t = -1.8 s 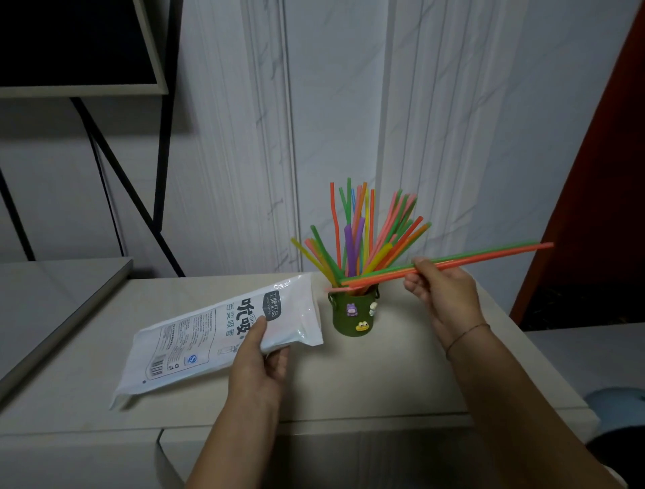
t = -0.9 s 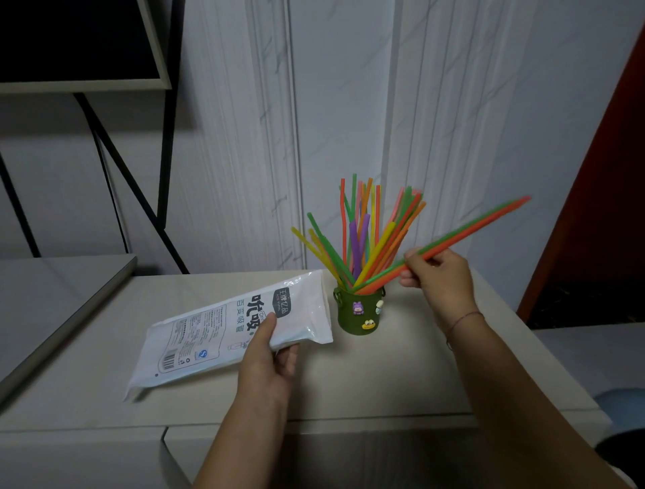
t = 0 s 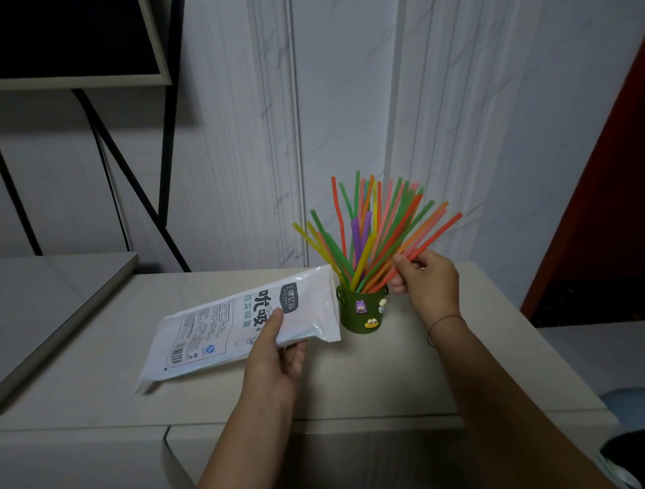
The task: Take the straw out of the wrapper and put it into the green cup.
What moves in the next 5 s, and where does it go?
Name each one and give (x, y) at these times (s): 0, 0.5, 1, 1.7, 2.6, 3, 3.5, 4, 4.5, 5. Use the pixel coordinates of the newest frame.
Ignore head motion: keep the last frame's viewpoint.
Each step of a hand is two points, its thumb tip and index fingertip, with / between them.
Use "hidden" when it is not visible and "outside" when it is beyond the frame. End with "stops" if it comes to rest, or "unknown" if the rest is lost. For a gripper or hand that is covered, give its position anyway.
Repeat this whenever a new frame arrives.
white plastic straw wrapper: (242, 326) (235, 322) (234, 288) (216, 284) (211, 285) (205, 298) (208, 328) (224, 333) (241, 327) (216, 340)
bunch of orange, pink and blue straws: hidden hidden hidden (346, 325) (346, 322) (337, 319) (330, 306) (344, 297) (364, 284) (430, 256)
left hand: (289, 309)/(279, 312) (284, 308)/(273, 309) (297, 307)/(294, 307) (297, 323)/(285, 319) (301, 331)/(295, 322) (294, 324)/(292, 321) (275, 319)/(264, 317) (284, 317)/(276, 318) (299, 318)/(289, 317) (280, 317)/(270, 319)
right hand: (399, 253)/(395, 261) (373, 297)/(381, 308) (344, 317)/(326, 325) (337, 321)/(329, 327) (337, 302)/(334, 314) (334, 315)/(331, 314) (373, 289)/(371, 290) (365, 278)/(363, 281) (344, 285)/(341, 288) (413, 249)/(412, 258)

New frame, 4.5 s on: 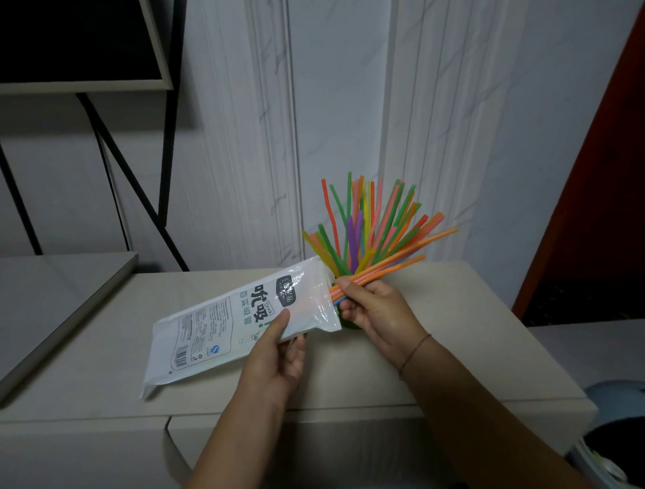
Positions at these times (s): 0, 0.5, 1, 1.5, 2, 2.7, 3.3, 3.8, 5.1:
white plastic straw wrapper: (240, 321) (216, 333) (216, 332) (225, 326) (231, 321) (233, 322) (222, 301) (234, 280) (231, 257)
bunch of orange, pink and blue straws: (358, 279) (419, 252) (438, 231) (404, 237) (385, 240) (388, 248) (396, 247) stops
bunch of yellow and green straws: hidden (318, 286) (316, 285) (322, 283) (326, 282) (328, 282) (342, 314) (348, 353) (350, 329)
left hand: (296, 312)/(286, 311) (278, 311)/(268, 313) (275, 311)/(266, 313) (280, 309)/(270, 311) (284, 308)/(273, 308) (286, 308)/(273, 309) (283, 307)/(272, 301) (309, 327)/(295, 309) (300, 310)/(292, 311)
right hand: (338, 280)/(335, 283) (404, 246)/(402, 254) (411, 236)/(409, 238) (379, 251)/(375, 263) (364, 259)/(364, 270) (383, 249)/(386, 252) (375, 291)/(360, 307) (336, 323)/(323, 327) (348, 314)/(329, 318)

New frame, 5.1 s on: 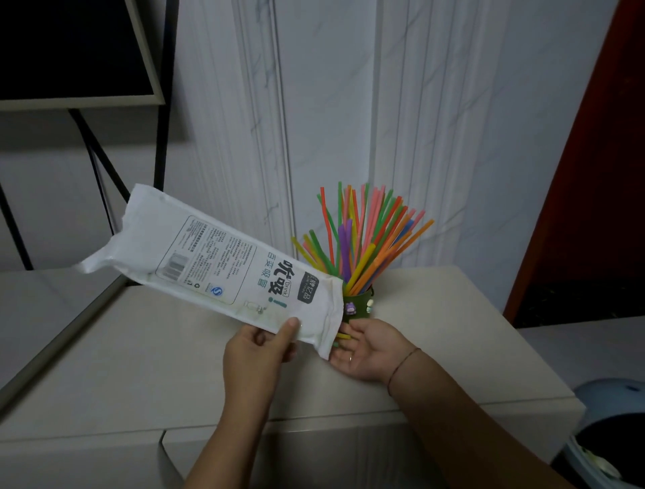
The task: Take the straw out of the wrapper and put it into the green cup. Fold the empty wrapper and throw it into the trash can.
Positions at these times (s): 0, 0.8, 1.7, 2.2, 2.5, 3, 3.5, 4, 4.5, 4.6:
white plastic straw wrapper: (224, 268) (219, 310) (219, 330) (227, 329) (226, 327) (242, 321) (243, 322) (282, 300) (282, 289) (286, 297)
bunch of yellow and green straws: (343, 336) (331, 332) (342, 302) (395, 273) (436, 257) (374, 264) stops
left hand: (293, 319)/(285, 319) (274, 325)/(265, 316) (252, 328)/(250, 330) (268, 330)/(260, 330) (265, 330)/(257, 329) (272, 329)/(262, 326) (268, 332)/(257, 325) (255, 333)/(266, 318) (264, 296)/(285, 297) (254, 285)/(291, 301)
right hand: (341, 321)/(323, 326) (328, 320)/(325, 320) (371, 281)/(364, 286) (393, 263)/(388, 265) (422, 248)/(417, 251) (362, 265)/(365, 274) (352, 292)/(369, 292) (293, 319)/(294, 269) (308, 278)/(304, 262) (313, 272)/(317, 269)

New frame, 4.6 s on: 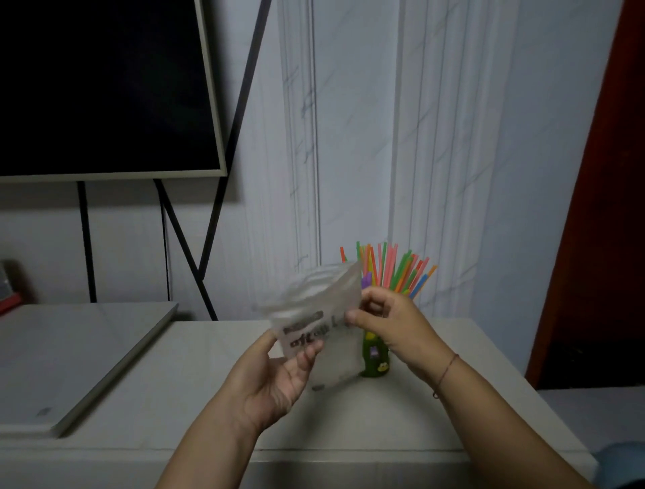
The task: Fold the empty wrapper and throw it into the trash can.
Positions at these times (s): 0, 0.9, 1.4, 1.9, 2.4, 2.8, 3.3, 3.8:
white plastic straw wrapper: (322, 333) (342, 388) (348, 384) (351, 380) (403, 422) (528, 399) outside outside
left hand: (301, 321)/(325, 337) (294, 303)/(305, 310) (332, 345)/(337, 349) (322, 381)/(330, 387) (332, 359)/(357, 378) (491, 416)/(494, 403) (641, 440)/(623, 435) (616, 431)/(604, 420)
right hand: (344, 314)/(347, 312) (354, 337)/(346, 335) (373, 292)/(370, 291) (373, 361)/(363, 354) (416, 357)/(403, 356) (556, 333)/(531, 328) outside outside

